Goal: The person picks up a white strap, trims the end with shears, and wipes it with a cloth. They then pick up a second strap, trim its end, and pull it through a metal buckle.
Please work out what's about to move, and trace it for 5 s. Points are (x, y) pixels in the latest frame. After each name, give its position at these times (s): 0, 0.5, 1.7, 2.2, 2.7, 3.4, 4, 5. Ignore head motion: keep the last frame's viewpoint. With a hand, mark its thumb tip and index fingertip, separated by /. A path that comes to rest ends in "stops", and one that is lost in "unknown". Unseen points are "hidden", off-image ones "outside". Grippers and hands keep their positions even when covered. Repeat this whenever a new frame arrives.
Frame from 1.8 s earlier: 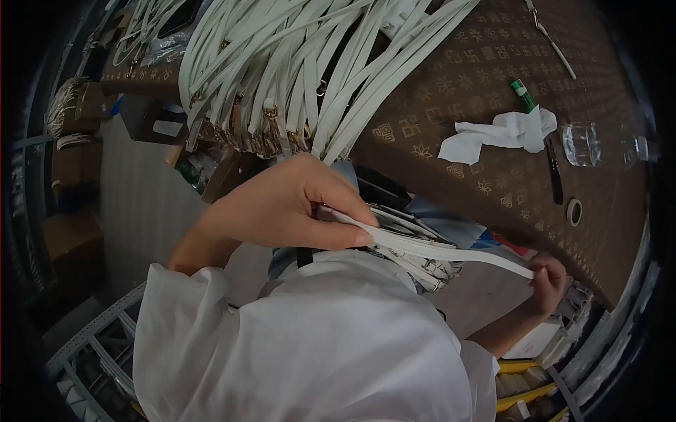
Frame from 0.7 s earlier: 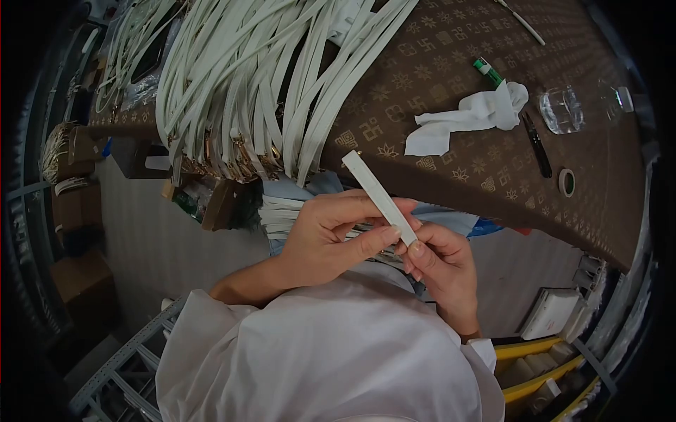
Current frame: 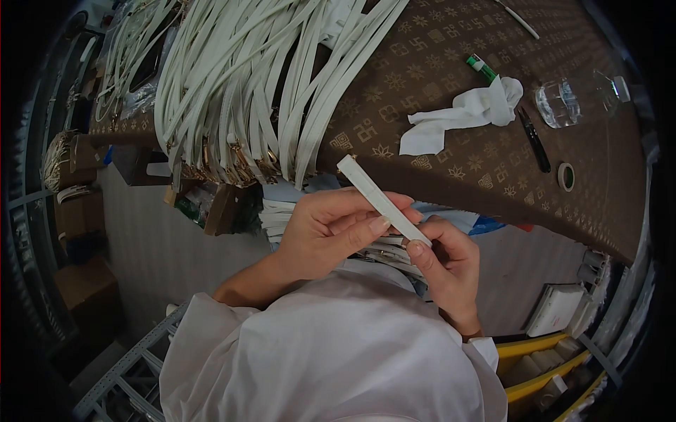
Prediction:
white strap with gold clasps: (384, 205) (384, 209) (423, 185) (424, 186) (425, 187) (437, 253) (441, 221) (439, 218)
black thread shears: (534, 140) (534, 140) (537, 186) (429, 218) (428, 220) (490, 220) (475, 238) (446, 246)
left hand: (380, 219)/(403, 199) (381, 222)/(403, 205) (400, 217)/(426, 208) (404, 221)/(423, 208) (404, 220)/(424, 212) (429, 252)/(436, 274) (423, 243)/(426, 241) (418, 251)/(431, 246)
right hand: (409, 246)/(407, 240) (409, 245)/(406, 239) (536, 199)/(525, 194) (428, 235)/(440, 200) (427, 236)/(440, 202) (470, 233)/(451, 211) (456, 233)/(461, 192) (441, 261)/(458, 229)

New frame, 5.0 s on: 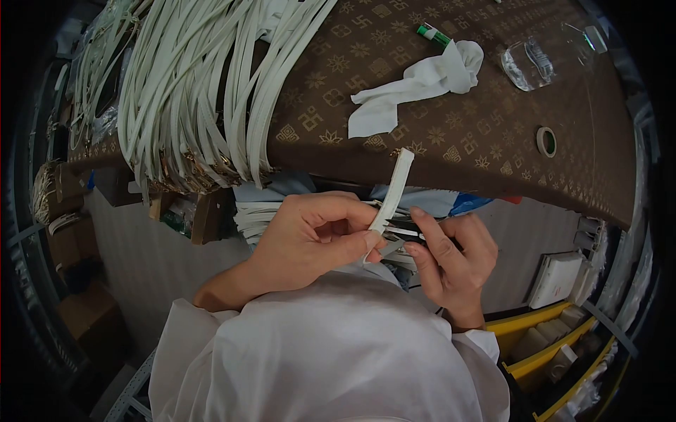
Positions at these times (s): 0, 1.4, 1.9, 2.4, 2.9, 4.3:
white strap with gold clasps: (391, 200) (390, 201) (392, 199) (392, 204) (261, 212) hidden
black thread shears: (410, 230) (426, 220) (414, 220) (489, 144) (504, 119) (504, 119)
left hand: (371, 239)/(386, 232) (371, 243)/(390, 227) (376, 239)/(391, 226) (371, 242)/(393, 223) (51, 169)/(52, 158) (126, 199)/(114, 191)
right hand: (405, 246)/(417, 211) (419, 234)/(434, 200) (411, 234)/(423, 202) (478, 158)/(500, 134) (462, 262)/(466, 250) (416, 224)/(415, 218)

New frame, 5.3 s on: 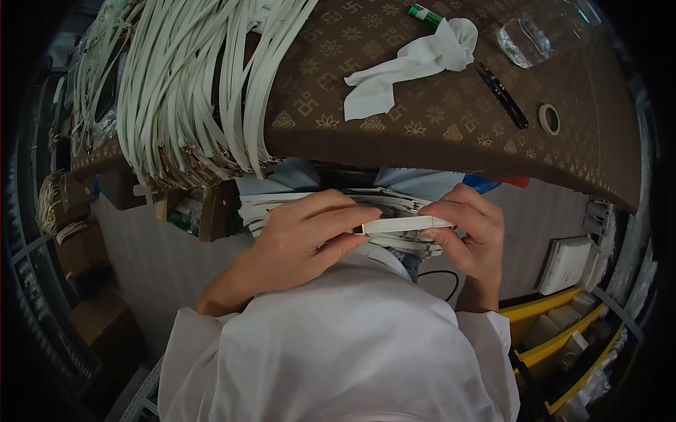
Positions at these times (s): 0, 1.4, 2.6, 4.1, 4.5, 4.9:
white strap with gold clasps: (401, 224) (375, 191) (343, 162) (350, 165) (359, 157) (368, 170)
white wiping cloth: (412, 63) (412, 63) (402, 73) (391, 177) (416, 123) (370, 177)
left hand: (362, 240)/(375, 210) (349, 208)/(363, 196) (335, 175)/(342, 158) (344, 181)/(348, 163) (338, 170)/(347, 158) (344, 168)/(360, 163)
right hand: (423, 231)/(425, 210) (483, 74)/(489, 75) (399, 87)/(399, 69) (382, 136)/(390, 133) (441, 123)/(438, 106) (370, 183)/(359, 164)

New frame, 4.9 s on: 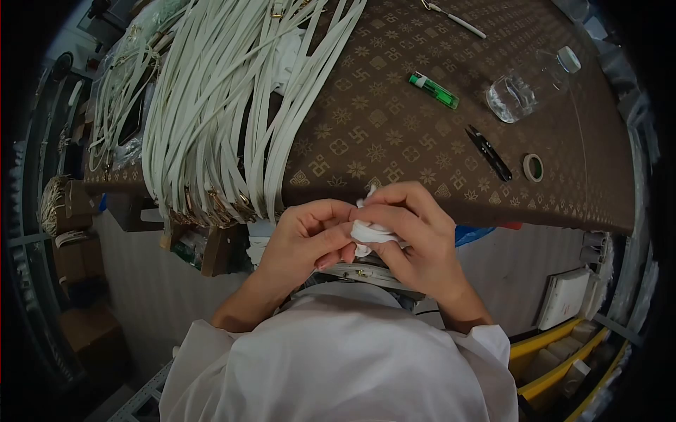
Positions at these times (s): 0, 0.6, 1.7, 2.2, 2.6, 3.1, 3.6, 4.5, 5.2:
white strap with gold clasps: (369, 227) (378, 243) (376, 232) (371, 230) (376, 235) (395, 216) (363, 187) (364, 194) (365, 196)
black thread shears: (490, 154) (490, 154) (490, 154) (490, 154) (490, 154) (490, 154) (508, 166) (388, 226) (389, 227)
white wiping cloth: (371, 230) (411, 219) (480, 125) (438, 124) stops
left hand: (350, 225)/(363, 220) (358, 230)/(368, 233) (346, 219)/(357, 223) (341, 244)/(350, 220) (345, 250)/(357, 226) (379, 231)/(381, 247) (358, 222)/(380, 205) (354, 234)/(375, 211) (355, 236)/(375, 218)
right hand: (371, 237)/(363, 223) (431, 219)/(423, 201) (491, 119)/(517, 87) (405, 238)/(409, 214) (412, 239)/(413, 220) (456, 199)/(463, 175) (497, 171)/(502, 163) (394, 237)/(394, 207) (394, 240)/(396, 209)

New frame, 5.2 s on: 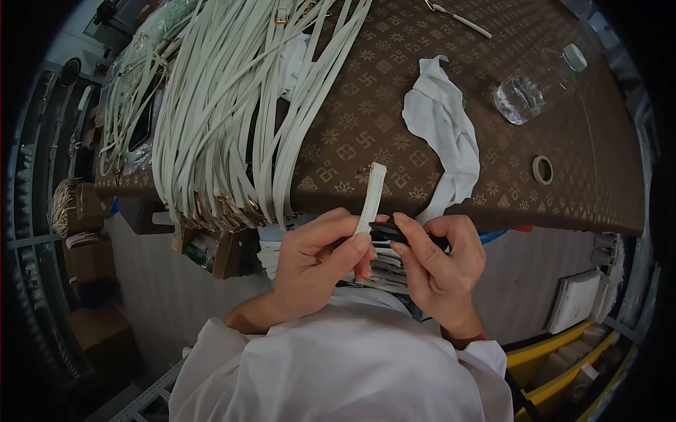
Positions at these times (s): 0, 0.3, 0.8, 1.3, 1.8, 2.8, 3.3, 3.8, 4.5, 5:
white strap with gold clasps: (371, 203) (373, 202) (377, 205) (413, 230) (413, 235) (411, 242) (404, 215) (404, 213) (408, 214) (439, 257)
black thread shears: (395, 233) (393, 233) (439, 221) (466, 221) (474, 219) (468, 236) (429, 234) (410, 240) (509, 170) (495, 145)
left hand: (360, 243)/(380, 224) (362, 241)/(381, 225) (367, 236)/(387, 229) (391, 238)/(402, 226) (389, 250)/(400, 248) (386, 254)/(403, 252) (379, 243)/(394, 229) (378, 244)/(396, 231) (384, 242)/(401, 230) (329, 272)/(333, 268)
right hand: (400, 246)/(401, 215) (400, 246)/(403, 219) (418, 233)/(430, 196) (431, 205)/(425, 217) (447, 207)/(426, 225) (431, 226)/(425, 235) (422, 246)/(435, 216) (405, 253)/(418, 225) (509, 171)/(519, 156) (605, 256)/(597, 258)

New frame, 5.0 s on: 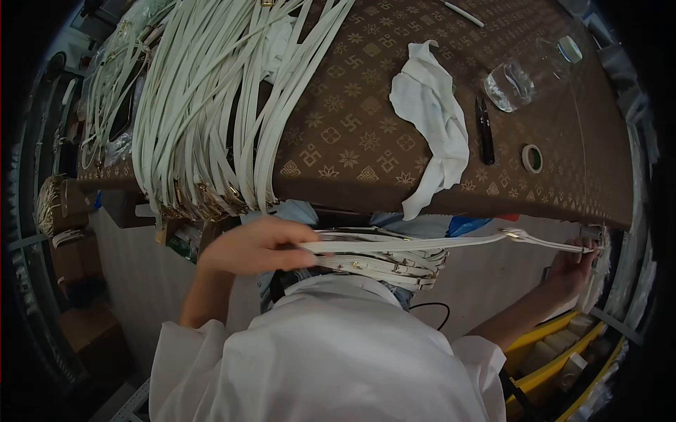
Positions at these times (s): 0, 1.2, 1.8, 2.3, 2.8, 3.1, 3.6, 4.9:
white strap with gold clasps: (428, 244) (378, 245) (379, 235) (327, 249) (192, 232) hidden (181, 192) hidden
left hand: (314, 260)/(318, 256) (302, 259)/(321, 261) (298, 238)/(298, 232) (211, 239)/(207, 224) (64, 215)/(67, 206) (87, 189)/(90, 179) (183, 192)/(174, 179) (357, 296)/(374, 273)
right hand: (595, 247)/(587, 248) (468, 219)/(471, 229) (467, 227)/(464, 214) (463, 228)/(464, 211) (543, 227)/(540, 223) unknown

